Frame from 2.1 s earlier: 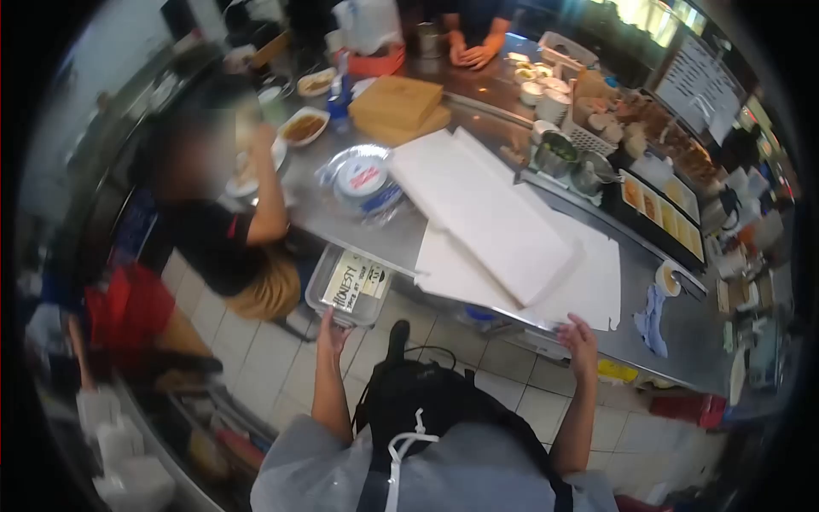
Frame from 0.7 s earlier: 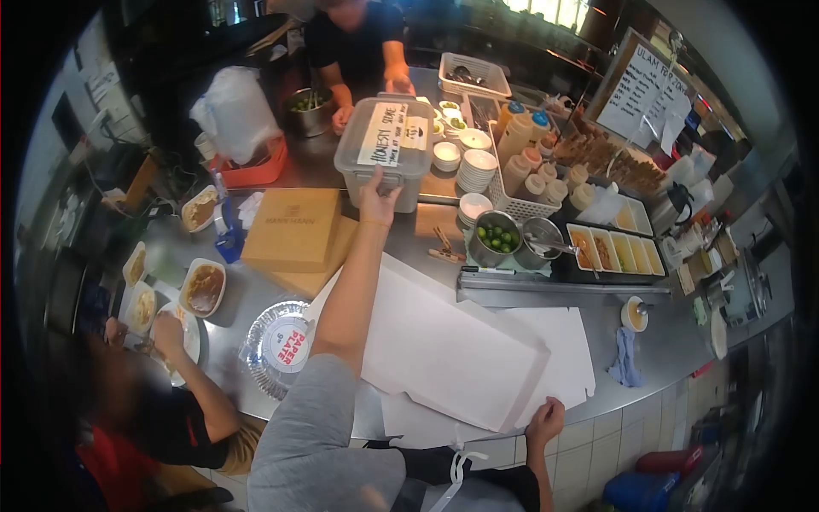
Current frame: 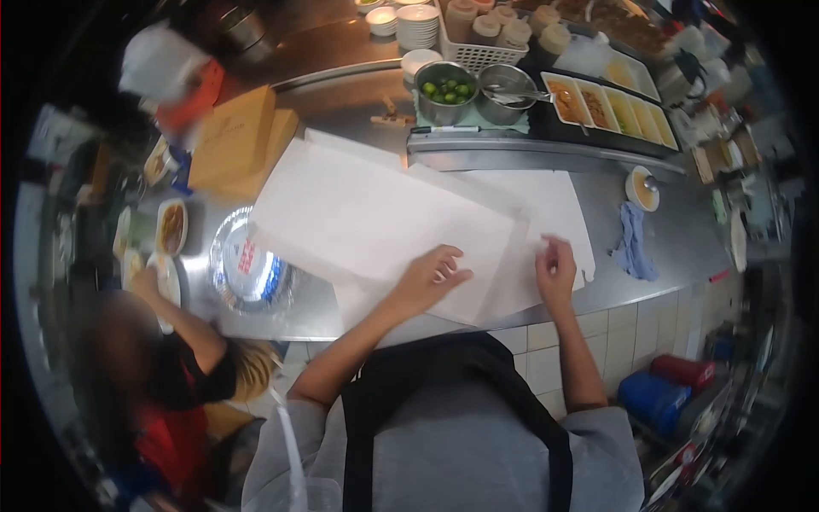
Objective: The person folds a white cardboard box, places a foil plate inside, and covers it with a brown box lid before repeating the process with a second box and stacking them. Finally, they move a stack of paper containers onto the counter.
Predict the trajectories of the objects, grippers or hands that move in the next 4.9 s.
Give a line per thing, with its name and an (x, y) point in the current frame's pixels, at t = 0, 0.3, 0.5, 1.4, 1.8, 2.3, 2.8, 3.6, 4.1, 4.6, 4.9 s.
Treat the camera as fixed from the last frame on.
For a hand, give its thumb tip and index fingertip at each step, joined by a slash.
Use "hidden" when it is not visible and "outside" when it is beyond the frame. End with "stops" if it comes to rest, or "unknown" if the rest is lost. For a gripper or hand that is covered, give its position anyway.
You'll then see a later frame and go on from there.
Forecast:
brown cardboard box with white inside: (390, 228) (391, 228) (381, 246) (436, 269) (428, 256) (427, 259) (429, 262) (432, 263) (418, 269) (407, 185) (395, 209)
left hand: (466, 277)/(460, 257) (520, 260)/(508, 232) (492, 300)/(504, 275) (350, 385)/(338, 372) (341, 350)/(335, 345) (344, 348)/(343, 344) (345, 347)/(342, 342) (359, 350)/(354, 342) (281, 363)/(278, 352) (417, 286)/(391, 249) (461, 333)/(452, 287)
right hand: (542, 255)/(544, 239) (521, 220)/(519, 202) (519, 250)/(508, 232) (387, 369)/(386, 365) (369, 342)/(359, 338) (378, 341)/(361, 335) (376, 341)/(362, 332) (371, 335)/(370, 330) (470, 196)/(462, 163) (470, 162)/(460, 139) (460, 194)/(456, 160)

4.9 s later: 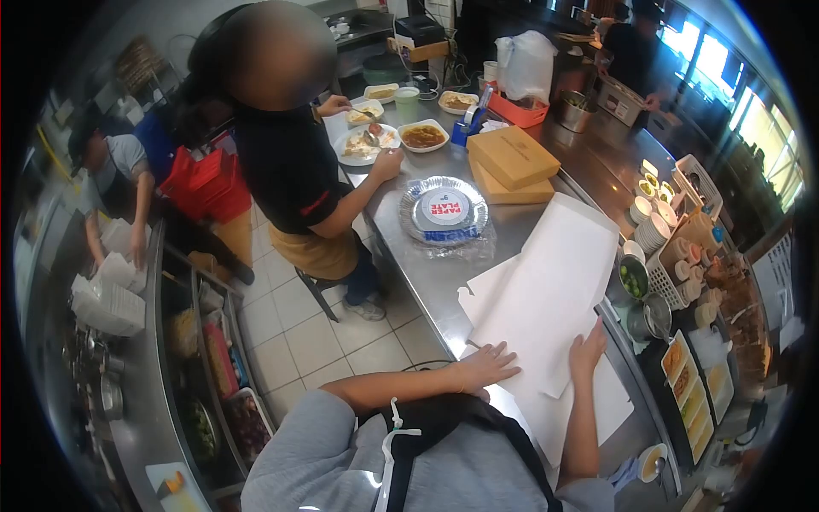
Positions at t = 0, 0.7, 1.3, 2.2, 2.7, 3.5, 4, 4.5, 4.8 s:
clear plastic container with handwritten label: (619, 101) (619, 101) (619, 101) (596, 176) (527, 143) (296, 363) (321, 310) (370, 285) (376, 278)
brown cardboard box with white inside: (548, 297) (542, 298) (539, 299) (491, 286) stops
left hand: (484, 397)/(520, 367) (473, 384)/(489, 366) (480, 348)/(477, 345) (343, 445)/(338, 447) (344, 416)/(339, 414) (281, 421)/(277, 416) (282, 396)/(300, 405) (283, 367)/(301, 372) (273, 364)/(291, 369)
right hand: (577, 336)/(597, 317) (513, 393)/(519, 378) (546, 377)/(549, 368) (619, 187)/(612, 184) (576, 171)/(577, 154) (333, 345)/(338, 342) (359, 316)/(366, 314) (413, 287)/(412, 286) (402, 294)/(409, 284)

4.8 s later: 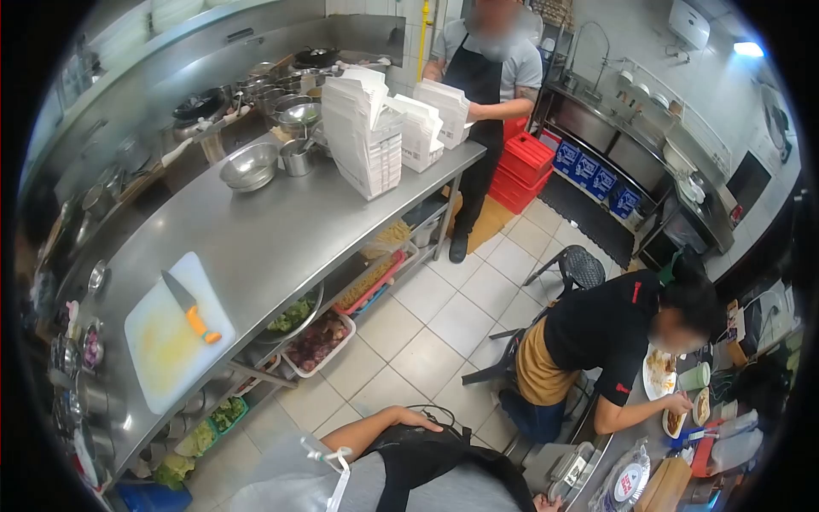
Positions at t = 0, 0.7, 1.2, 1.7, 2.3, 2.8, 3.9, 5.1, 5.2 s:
left hand: (442, 431)/(437, 435) (443, 417)/(439, 425) (437, 422)/(432, 425) (427, 449)/(422, 443) (409, 483)/(403, 485) outside outside outside outside
right hand: (547, 489)/(556, 486) (558, 492)/(558, 488) (576, 471)/(570, 466) (540, 446)/(534, 451) (430, 488)/(431, 476) outside outside outside outside

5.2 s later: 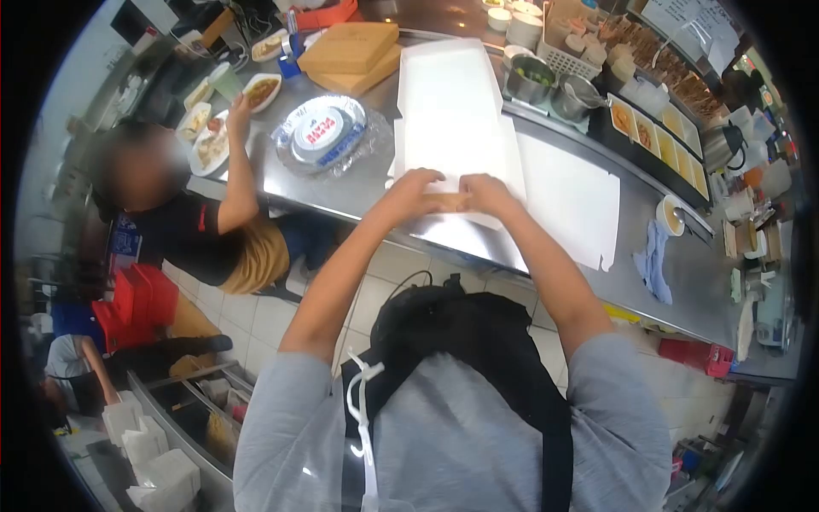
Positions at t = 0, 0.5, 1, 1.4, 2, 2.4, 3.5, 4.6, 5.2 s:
brown cardboard box with white inside: (453, 125) (448, 125) (436, 124) (442, 119) (441, 129) (446, 125) (452, 126) stops
left hand: (441, 202)/(439, 185) (399, 210)/(400, 203) (403, 201)/(403, 201) (414, 208)/(413, 203) (477, 211)/(478, 199) (506, 208)/(498, 204) (493, 212)/(503, 189) (329, 152)/(333, 147) (335, 158)/(332, 151)
right hand: (464, 209)/(465, 194) (428, 208)/(426, 204) (428, 212)/(427, 208) (425, 206)/(431, 204) (520, 225)/(523, 209) (511, 209)/(508, 205) (513, 207)/(513, 206) (515, 240)/(517, 236) (526, 240)/(525, 237)

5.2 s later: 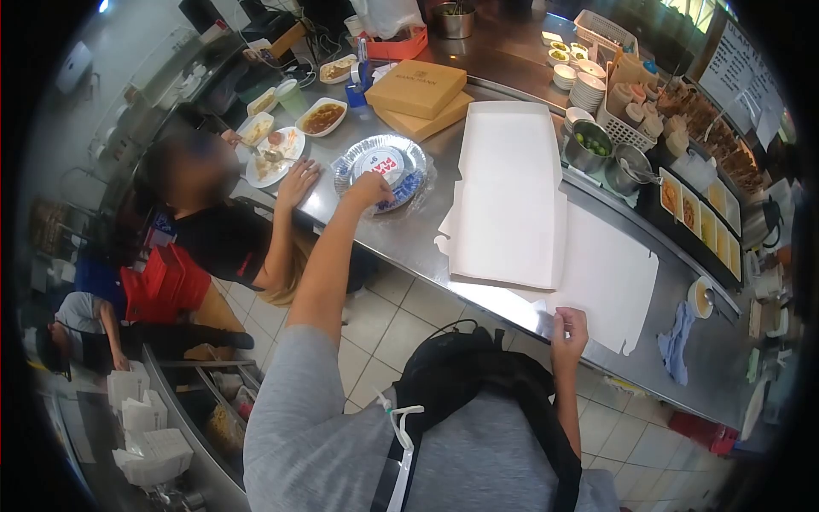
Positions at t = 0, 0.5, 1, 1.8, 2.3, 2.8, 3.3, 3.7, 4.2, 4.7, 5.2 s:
brown cardboard box with white inside: (507, 195) (507, 195) (507, 195) (507, 195) (522, 228) (524, 234) (535, 238) (519, 305) (530, 254) (534, 238) (530, 232)
silver foil plate: hidden hidden hidden (462, 128) (520, 304) (520, 304) (520, 304) hidden hidden hidden hidden
left hand: (391, 202)/(390, 195) (396, 209)/(395, 201) (392, 195)/(389, 195) (466, 182)/(477, 171) (475, 236)/(458, 236) (475, 220)/(466, 224) (470, 250)/(475, 246) (489, 278)/(486, 254) (470, 278)/(468, 283) (483, 251)/(476, 259) (477, 250)/(481, 253)
right hand: (559, 316)/(559, 312) (547, 319)/(546, 317) (542, 329)/(540, 327) (573, 280)/(574, 277) (586, 272)/(590, 269) (572, 241)/(576, 238) (580, 275)/(577, 265) (564, 297)/(572, 267) (569, 301)/(561, 305) (574, 280)/(568, 292) (579, 274)/(564, 276)

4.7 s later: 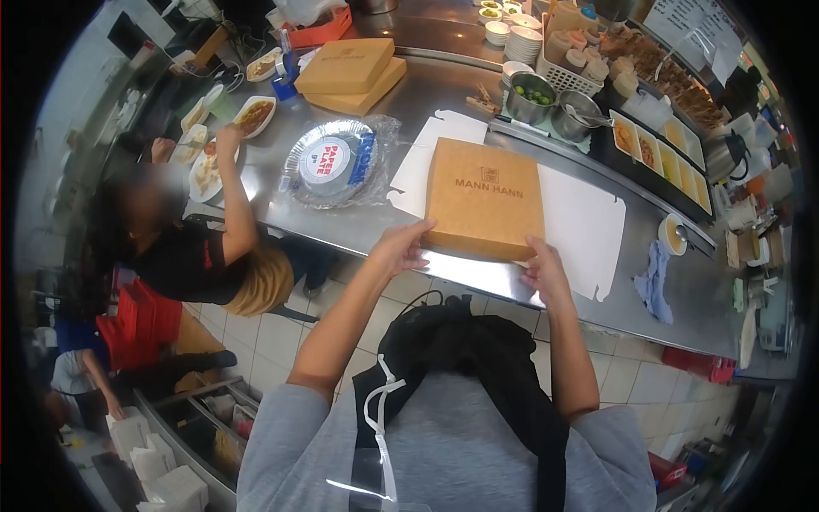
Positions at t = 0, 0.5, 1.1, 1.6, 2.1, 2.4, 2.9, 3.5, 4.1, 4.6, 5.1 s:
brown cardboard box with white inside: (485, 198) (480, 194) (478, 199) (426, 80) (348, 56) stops
flat white cardboard box blank: (557, 218) (557, 218) (557, 218) (557, 218) (557, 218) (509, 199) (512, 243) (516, 235) (511, 228) (517, 231) (516, 235)
left hand: (432, 221)/(427, 231) (425, 221)/(431, 223) (431, 240)/(424, 223) (387, 213)/(388, 213) (394, 221)/(390, 224) (448, 232)/(449, 212) (450, 296)/(459, 277) (455, 275)/(458, 268) (490, 245)/(489, 211) (481, 238)/(470, 206) (512, 283)/(511, 269)
right hand: (534, 235)/(531, 248) (539, 229)/(524, 233) (520, 240)/(524, 250) (458, 127)/(478, 113) (387, 94)/(408, 77) (552, 244)/(564, 227) (541, 324)/(546, 304) (550, 308)/(552, 299) (526, 259)/(532, 240) (533, 261)/(548, 237) (603, 339)/(616, 299)

